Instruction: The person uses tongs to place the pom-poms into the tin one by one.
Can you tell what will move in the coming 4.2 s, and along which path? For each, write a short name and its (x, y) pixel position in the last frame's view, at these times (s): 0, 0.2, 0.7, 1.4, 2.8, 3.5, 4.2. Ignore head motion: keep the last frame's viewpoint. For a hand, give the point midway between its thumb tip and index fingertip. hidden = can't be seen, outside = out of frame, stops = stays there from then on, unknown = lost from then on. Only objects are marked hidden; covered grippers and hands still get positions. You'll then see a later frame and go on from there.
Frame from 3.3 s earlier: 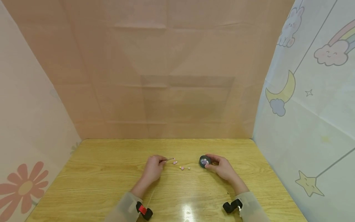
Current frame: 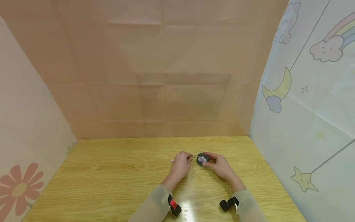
small metal tongs: (193, 157) (193, 157) (186, 154) (165, 158) (166, 162) (163, 159) (164, 158)
left hand: (195, 160) (195, 159) (187, 158) (167, 161) (166, 166) (164, 163) (165, 161)

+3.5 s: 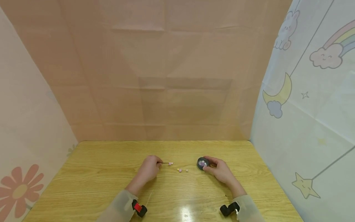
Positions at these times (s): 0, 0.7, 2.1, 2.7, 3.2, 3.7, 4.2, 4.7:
small metal tongs: (164, 163) (164, 161) (178, 161) (186, 161) (194, 163) (196, 163) stops
larger pink pom-pom: (170, 164) (171, 160) (185, 159) (193, 160) (200, 162) hidden hidden hidden
left hand: (164, 166) (165, 164) (179, 164) (187, 165) (195, 166) (199, 166) stops

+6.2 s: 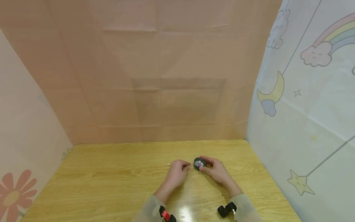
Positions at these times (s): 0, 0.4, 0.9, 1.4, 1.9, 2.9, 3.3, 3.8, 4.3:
small metal tongs: (190, 165) (178, 164) (164, 168) (161, 167) (162, 164) stops
left hand: (193, 168) (179, 168) (165, 171) (162, 170) (163, 168) stops

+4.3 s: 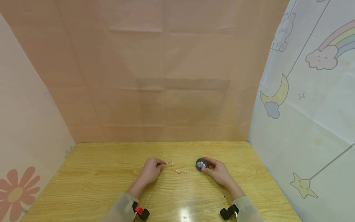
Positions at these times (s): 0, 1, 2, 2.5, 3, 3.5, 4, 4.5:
small metal tongs: (165, 163) (172, 164) (191, 165) stops
small pale pink pom-pom: (172, 162) (180, 162) (198, 163) (199, 163) hidden hidden hidden hidden
left hand: (167, 167) (173, 168) (194, 168) stops

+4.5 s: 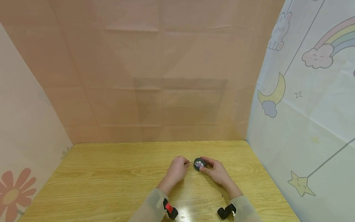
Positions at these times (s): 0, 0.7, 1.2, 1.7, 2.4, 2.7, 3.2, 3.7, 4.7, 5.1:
small metal tongs: (190, 163) (180, 161) (171, 165) (168, 170) (168, 170) (169, 169) (170, 169) (169, 169) (169, 165) (169, 164)
small yellow pom-pom: (175, 170) (175, 170) (175, 170) (175, 170) (175, 170) (175, 169) (176, 169) (175, 169) (177, 165) (177, 162)
left hand: (192, 166) (182, 165) (172, 169) (169, 174) (169, 174) (170, 173) (172, 173) (171, 173) (171, 169) (171, 166)

